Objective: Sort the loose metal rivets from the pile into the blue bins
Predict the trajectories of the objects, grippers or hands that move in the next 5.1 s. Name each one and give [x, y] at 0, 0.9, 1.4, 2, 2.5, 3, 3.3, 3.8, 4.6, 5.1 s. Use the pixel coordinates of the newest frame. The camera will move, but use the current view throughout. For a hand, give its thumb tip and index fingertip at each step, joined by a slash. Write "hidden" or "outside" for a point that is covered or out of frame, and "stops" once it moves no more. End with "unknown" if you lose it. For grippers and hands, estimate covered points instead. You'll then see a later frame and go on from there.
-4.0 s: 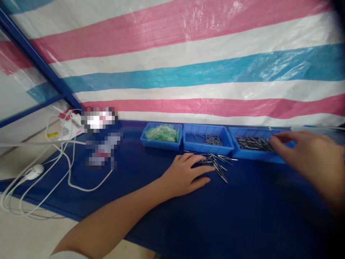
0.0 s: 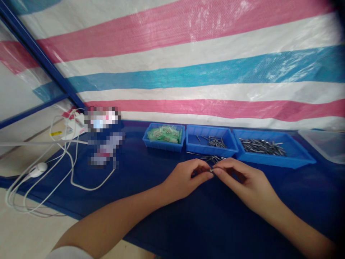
metal rivet: [211, 170] [210, 169] [219, 162] hidden hidden hidden hidden hidden hidden hidden
metal rivet: hidden hidden [226, 181] [226, 181] [217, 185] [214, 171] [215, 169] [233, 150] hidden hidden
metal rivet: hidden hidden hidden hidden hidden hidden hidden hidden [228, 179] [219, 178]
left hand: [214, 176]/[211, 174] [210, 168]/[210, 165] [213, 176]/[214, 169] [221, 195]/[226, 186] [216, 184]/[211, 182] [215, 172]/[215, 167] [213, 171]/[214, 169] [213, 176]/[214, 169] [217, 184]/[225, 177] [216, 185]/[215, 183]
right hand: [215, 172]/[213, 171] [212, 172]/[206, 175] [229, 164]/[227, 165] [261, 143]/[260, 139] [222, 174]/[218, 174] [213, 177]/[212, 181] [217, 173]/[214, 171] [244, 151]/[243, 151] [249, 150]/[247, 152] [230, 162]/[229, 167]

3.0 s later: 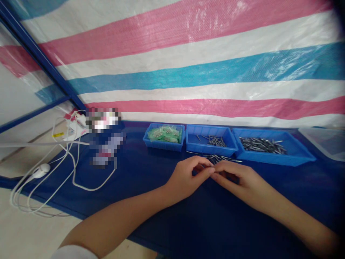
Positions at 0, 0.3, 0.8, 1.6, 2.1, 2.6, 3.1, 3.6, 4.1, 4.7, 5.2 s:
metal rivet: [213, 170] [214, 168] [232, 149] hidden hidden hidden hidden hidden hidden hidden hidden
metal rivet: hidden hidden hidden [228, 177] [219, 176] [213, 165] [215, 167] [267, 128] hidden hidden hidden
metal rivet: hidden hidden hidden hidden hidden hidden hidden hidden [201, 152] [211, 163] [212, 166]
left hand: [214, 171]/[214, 166] [213, 170]/[213, 168] [212, 175]/[214, 168] [217, 182]/[224, 176] [216, 183]/[215, 182] [210, 167]/[215, 162] [216, 173]/[219, 171] [202, 161]/[203, 156] [200, 161]/[196, 151] [209, 165]/[208, 165] [215, 172]/[213, 171]
right hand: [213, 175]/[212, 180] [217, 171]/[214, 170] [243, 150]/[242, 150] [248, 148]/[246, 151] [229, 160]/[229, 166] [218, 167]/[214, 165] [220, 168]/[217, 169] [279, 138]/[273, 140] [270, 140]/[266, 142] [216, 166]/[214, 165] [217, 166]/[213, 167]

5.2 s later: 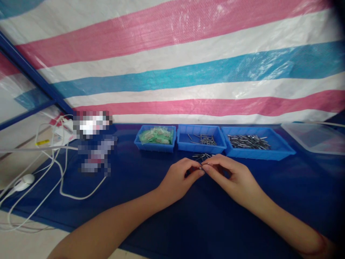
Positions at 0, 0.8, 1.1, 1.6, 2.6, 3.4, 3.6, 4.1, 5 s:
metal rivet: hidden hidden hidden hidden [201, 169] [199, 164] [226, 139] [280, 128] hidden
left hand: [204, 172]/[203, 172] [180, 148]/[183, 143] [179, 148]/[183, 145] [181, 149]/[183, 145] [203, 174]/[203, 171] [202, 170]/[201, 166] [202, 172]/[205, 162] [203, 175]/[206, 170] [203, 169]/[202, 166]
right hand: [205, 167]/[202, 167] [242, 139]/[244, 129] [222, 158]/[225, 160] [211, 168]/[210, 163] [207, 171]/[202, 169] [210, 166]/[207, 170] [239, 147]/[235, 151] [280, 134]/[281, 139] [206, 167]/[204, 167]

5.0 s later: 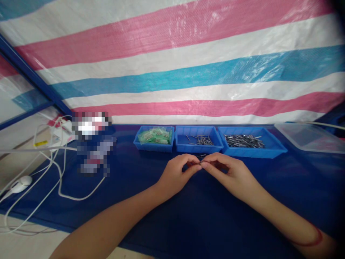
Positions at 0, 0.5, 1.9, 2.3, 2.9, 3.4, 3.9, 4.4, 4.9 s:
metal rivet: hidden hidden [206, 170] [201, 169] [200, 166] [213, 146] hidden hidden hidden
metal rivet: hidden hidden hidden hidden hidden [192, 165] [194, 167] [197, 162] [203, 166]
left hand: [201, 167]/[200, 164] [196, 160]/[195, 159] [201, 173]/[204, 170] [198, 168]/[196, 169] [204, 174]/[199, 172] [200, 168]/[198, 158] [193, 166]/[193, 166] [196, 162]/[197, 162] [200, 169]/[201, 169]
right hand: [203, 165]/[202, 165] [199, 166]/[200, 176] [213, 166]/[213, 169] [205, 171]/[205, 172] [203, 167]/[202, 168] [222, 152]/[220, 153] [228, 145]/[226, 142] [199, 172]/[197, 169] [207, 163]/[206, 164]

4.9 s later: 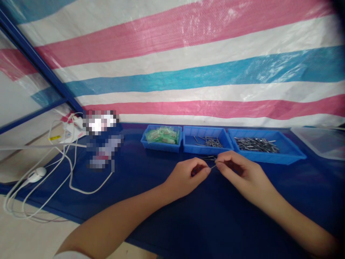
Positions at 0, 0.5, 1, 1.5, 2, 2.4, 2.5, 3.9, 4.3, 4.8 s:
metal rivet: [212, 168] [211, 166] [250, 131] hidden hidden hidden hidden hidden hidden hidden
metal rivet: [226, 174] [226, 174] [226, 174] [226, 174] [226, 174] [226, 174] [226, 174] [226, 174] [214, 175] [214, 179]
left hand: [209, 170]/[210, 170] [211, 172]/[209, 170] [209, 172]/[215, 162] [206, 172]/[207, 173] [200, 171]/[205, 169] [206, 164]/[204, 164] [205, 163]/[204, 164] [218, 191]/[227, 182] [216, 187]/[218, 183] [209, 179]/[211, 178]
right hand: [217, 164]/[216, 165] [216, 168]/[211, 167] [252, 143]/[250, 144] [224, 159]/[222, 156] [211, 173]/[206, 170] [209, 169]/[203, 167] [209, 169]/[202, 167] [242, 146]/[238, 142] [226, 159]/[223, 158] [216, 167]/[214, 169]

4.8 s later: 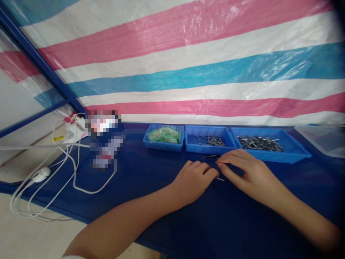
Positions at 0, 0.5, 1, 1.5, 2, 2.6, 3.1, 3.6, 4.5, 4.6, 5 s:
metal rivet: [218, 178] [214, 164] [214, 159] hidden hidden hidden hidden hidden hidden hidden hidden
metal rivet: hidden hidden hidden [214, 155] [214, 155] [212, 161] [220, 162] [216, 159] [225, 156] [223, 156] hidden
left hand: [212, 178]/[214, 177] [211, 165]/[212, 158] [211, 162]/[211, 160] [213, 167]/[214, 161] [210, 162]/[209, 156] [208, 159]/[206, 161] [222, 166]/[216, 161] [216, 161]/[216, 162] [217, 159]/[218, 159] [218, 161]/[219, 159] [229, 180]/[240, 171]
right hand: [220, 166]/[217, 168] [216, 169]/[211, 171] [218, 163]/[214, 161] [249, 147]/[248, 151] [248, 143]/[245, 141] [220, 165]/[217, 164] [220, 164]/[216, 164] [218, 166]/[214, 165] [226, 160]/[223, 158] [231, 156]/[229, 157] [264, 135]/[267, 131]

